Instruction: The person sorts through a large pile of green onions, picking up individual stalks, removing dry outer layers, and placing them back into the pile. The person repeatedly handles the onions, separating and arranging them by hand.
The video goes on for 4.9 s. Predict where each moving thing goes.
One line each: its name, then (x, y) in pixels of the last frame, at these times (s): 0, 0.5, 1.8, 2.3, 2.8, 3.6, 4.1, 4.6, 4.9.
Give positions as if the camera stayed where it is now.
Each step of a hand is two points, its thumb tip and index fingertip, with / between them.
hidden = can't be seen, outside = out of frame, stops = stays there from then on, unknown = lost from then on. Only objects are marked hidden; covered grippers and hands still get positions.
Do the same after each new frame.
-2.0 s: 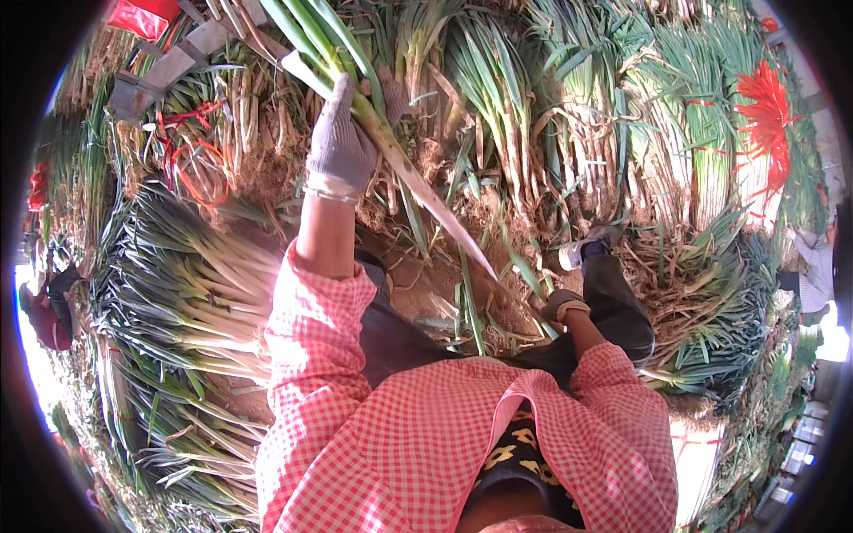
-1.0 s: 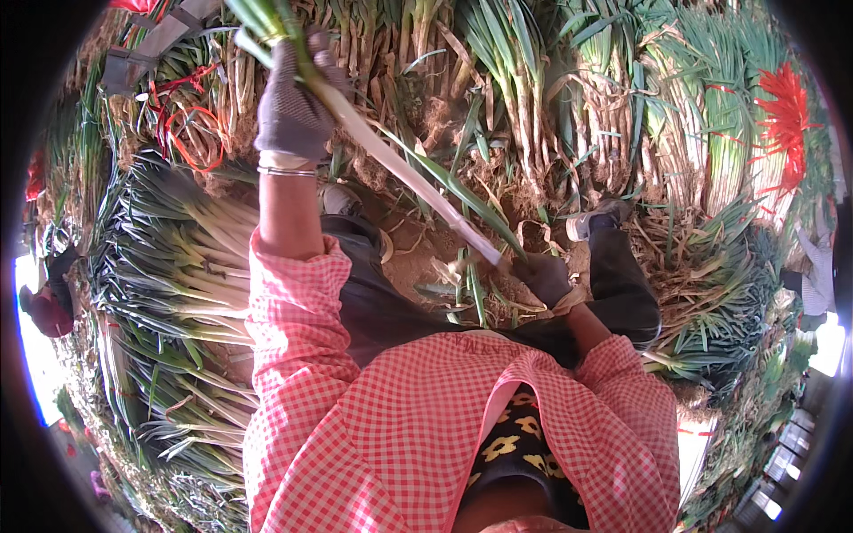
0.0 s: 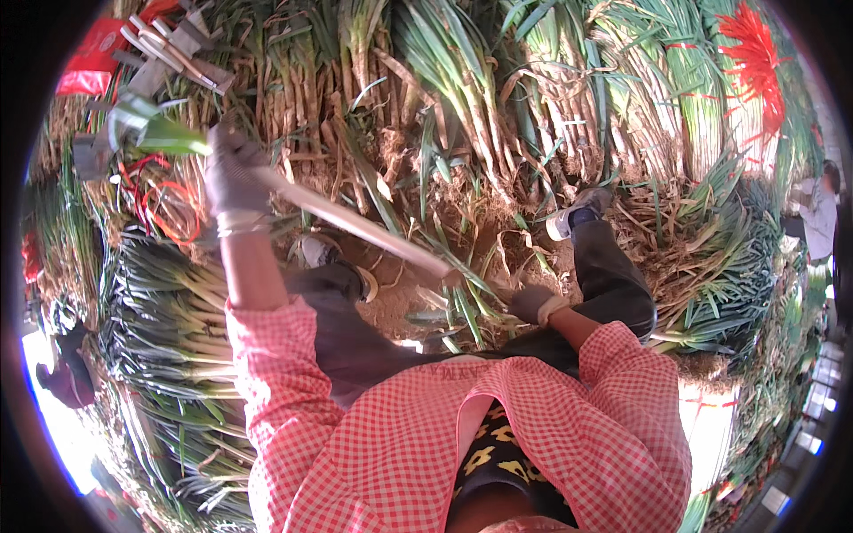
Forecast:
slender green onion: (287, 191) (293, 196) (404, 190) (390, 195) (319, 187) (385, 211) (309, 208) (293, 207) (329, 205)
large leafy green onion: (476, 107) (479, 106) (452, 185) (443, 184) (358, 146) (425, 180) (371, 169) (350, 163) (389, 181)
left hand: (218, 123)/(231, 118) (277, 144)/(291, 130) (424, 121)/(421, 133) (384, 109)/(389, 113) (271, 110)/(288, 109) (393, 125)/(392, 114) (276, 126)/(295, 109) (251, 125)/(265, 122) (304, 110)/(316, 114)
right hand: (503, 318)/(511, 308) (483, 131)/(501, 128) (460, 180)/(476, 186) (531, 158)/(515, 165) (528, 232)/(535, 200) (471, 204)/(470, 217) (506, 263)/(510, 256) (509, 261)/(514, 253) (425, 246)/(453, 238)

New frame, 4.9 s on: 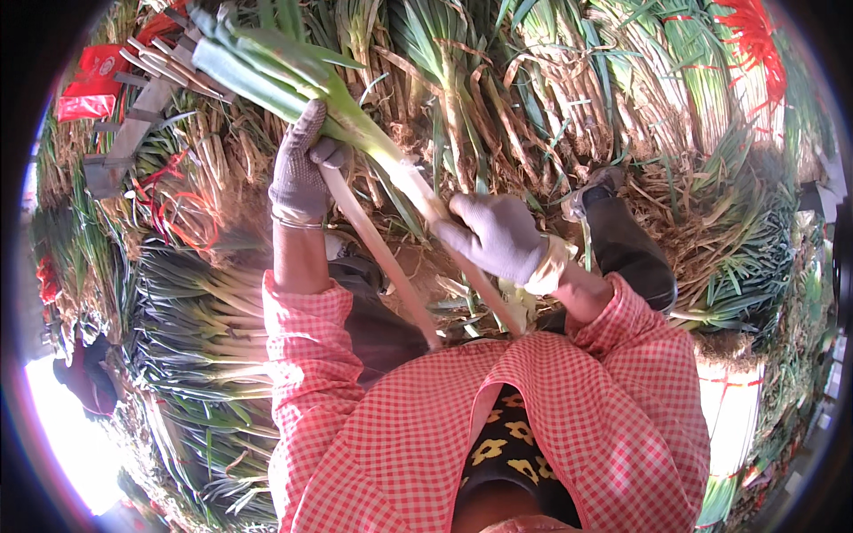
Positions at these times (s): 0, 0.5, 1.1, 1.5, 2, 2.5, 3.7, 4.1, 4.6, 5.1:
slender green onion: (340, 193) (356, 212) (323, 224) (340, 207) (346, 215) (294, 227) (374, 178) (416, 198) (431, 196) (414, 187)
large leafy green onion: (393, 163) (414, 191) (385, 197) (407, 196) (414, 195) (345, 194) (388, 161) (431, 182) (446, 186) (420, 171)
left hand: (309, 106)/(320, 109) (342, 115)/(346, 117) (279, 134)/(296, 135) (324, 123)/(332, 121) (313, 122)/(326, 121) (237, 146)/(252, 139) (349, 100)/(361, 99) (416, 129)/(423, 125) (432, 122)/(435, 123) (392, 117)/(383, 120)
right hand: (436, 227)/(463, 218) (452, 238)/(463, 237) (496, 250)/(503, 254) (458, 261)/(463, 258) (477, 251)/(475, 257) (547, 289)/(552, 278) (549, 263)/(550, 241) (469, 265)/(472, 257) (479, 278)/(484, 274) (544, 297)/(562, 276)

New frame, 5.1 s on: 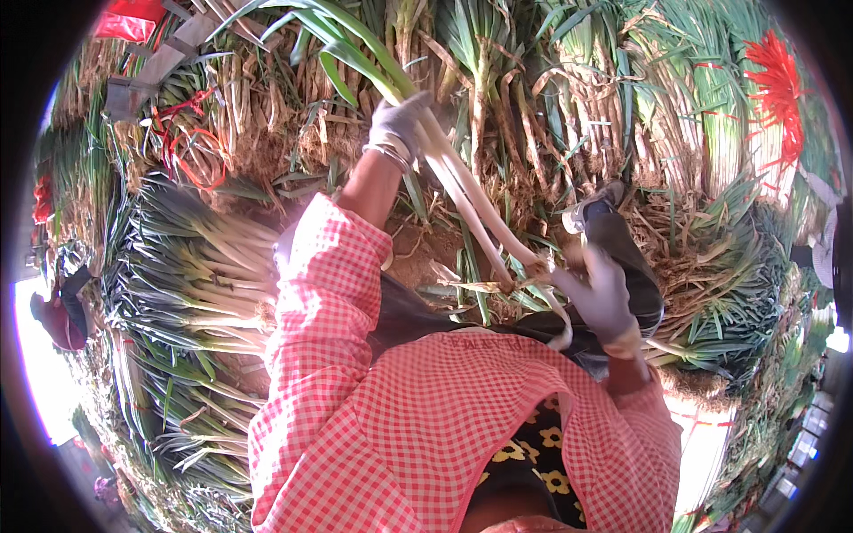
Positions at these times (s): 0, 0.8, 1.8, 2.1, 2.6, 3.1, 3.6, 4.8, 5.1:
slender green onion: (435, 160) (444, 180) (291, 204) (144, 278) hidden hidden hidden hidden hidden
large leafy green onion: (443, 147) (461, 171) (302, 188) (142, 262) hidden hidden hidden hidden hidden
thick green onion with fanned leaves: (480, 107) (480, 107) (480, 107) (480, 107) (480, 107) (491, 93) (472, 124) (307, 124) (325, 110)
left hand: (429, 90)/(419, 92) (454, 128)/(452, 125) (277, 158)/(285, 131) (103, 261)/(110, 254) (360, 79)/(344, 56) (438, 127)/(435, 112) (452, 64)/(468, 71) (252, 71)/(282, 57) (256, 63)/(300, 46)
right hand: (542, 282)/(562, 266) (509, 241)/(501, 245) (548, 268)/(553, 278) (534, 254)/(540, 251) (493, 184)/(503, 189) (487, 155)/(476, 167) (503, 257)/(509, 252) (539, 268)/(543, 260) (473, 202)/(475, 202)

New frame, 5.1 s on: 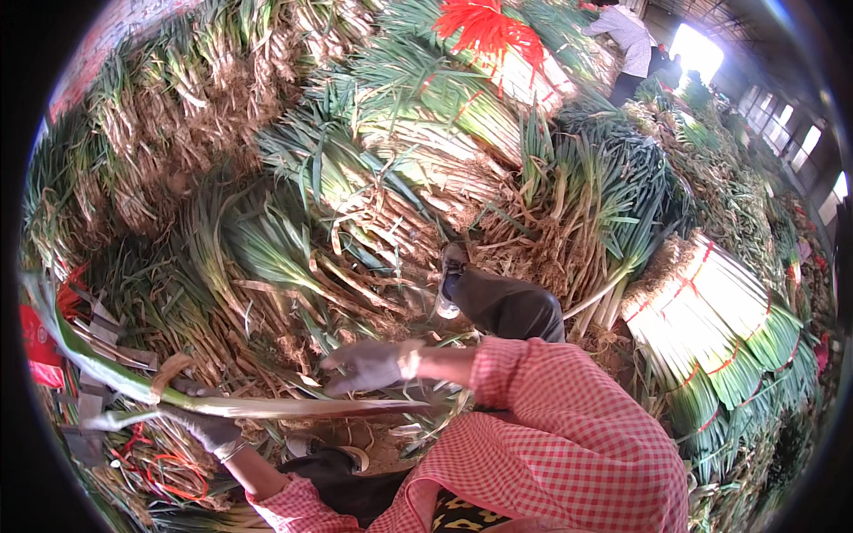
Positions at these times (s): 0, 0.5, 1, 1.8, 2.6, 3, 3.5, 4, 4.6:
thick green onion with fanned leaves: (220, 405) (284, 368) (292, 372) (231, 396) (273, 354) (315, 355) (288, 380) (238, 413) (228, 420)
long green onion with brown skin: hidden hidden hidden hidden hidden (314, 302) (314, 302) (314, 302) (342, 272)
left hand: (157, 405)/(170, 378) (255, 350)/(261, 346) (247, 358)/(250, 340) (177, 371)/(185, 368) (280, 353)/(283, 349) (433, 421)/(446, 422) (277, 369)/(294, 361) (190, 384)/(196, 386) (195, 389)/(196, 373)
right hand: (346, 391)/(354, 384) (357, 398)/(366, 392) (362, 370)/(358, 380) (470, 354)/(474, 341) (398, 402)/(401, 434) (413, 375)/(407, 386) (391, 420)/(376, 413) (385, 448)/(385, 445) (376, 321)/(378, 312)

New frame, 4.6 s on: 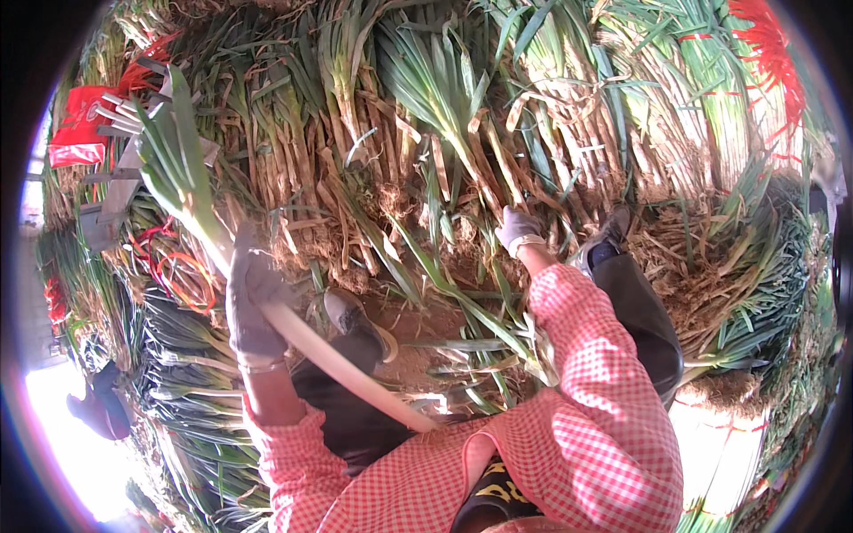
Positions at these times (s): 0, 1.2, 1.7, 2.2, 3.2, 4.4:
thick green onion with fanned leaves: (267, 304) (406, 310) (401, 331) (340, 339) (359, 367) (321, 351)
long green onion with brown skin: (497, 149) (477, 258) (470, 263) (403, 271) (434, 271) (389, 264)
left hand: (235, 253)/(247, 221) (411, 238)/(418, 234) (401, 252)/(415, 241) (272, 258)/(312, 249) (336, 299)/(382, 257) (312, 277)/(325, 252)
right hand: (502, 227)/(510, 218) (484, 346)/(496, 313) (540, 264)/(510, 277) (473, 369)/(468, 353) (475, 284)/(455, 302) (425, 363)/(442, 347)

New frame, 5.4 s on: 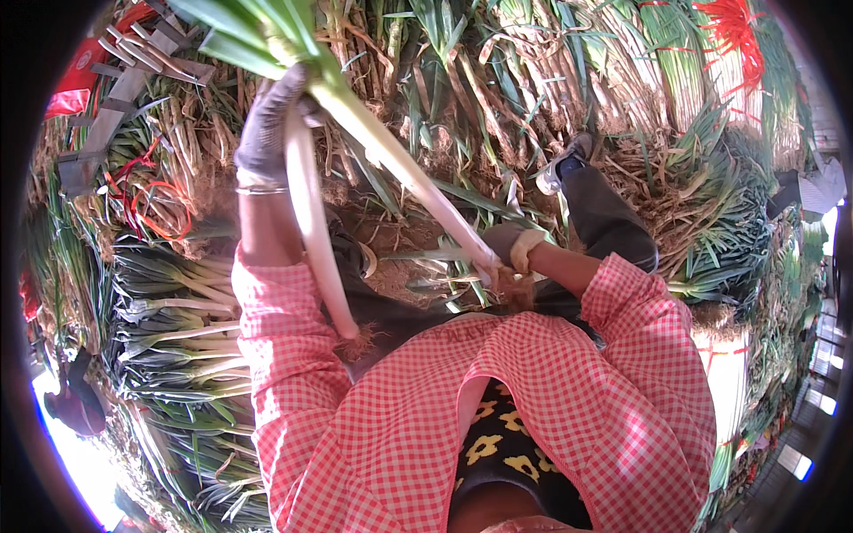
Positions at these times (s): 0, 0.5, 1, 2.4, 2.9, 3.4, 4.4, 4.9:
thick green onion with fanned leaves: (303, 167) (293, 162) (357, 119) (739, 214) hidden hidden hidden hidden
long green onion with brown skin: (373, 136) (329, 108) (363, 118) (399, 167) (253, 159) (194, 333) hidden hidden
green onion with ragged dry leaves: hidden hidden hidden hidden (447, 76) (447, 76) (459, 65) (463, 96)
left hand: (305, 74)/(314, 65) (271, 75)/(273, 69) (339, 69)/(339, 68) (420, 192)/(428, 197) (307, 187)/(292, 159) (218, 312)/(225, 309) (394, 173)/(388, 147) (412, 73)/(433, 77)
right hand: (483, 260)/(485, 250) (463, 223)/(463, 202) (494, 270)/(487, 260) (701, 260)/(699, 246) (666, 195)/(665, 193) (598, 171)/(595, 169) (480, 114)/(462, 125) (548, 238)/(525, 234)

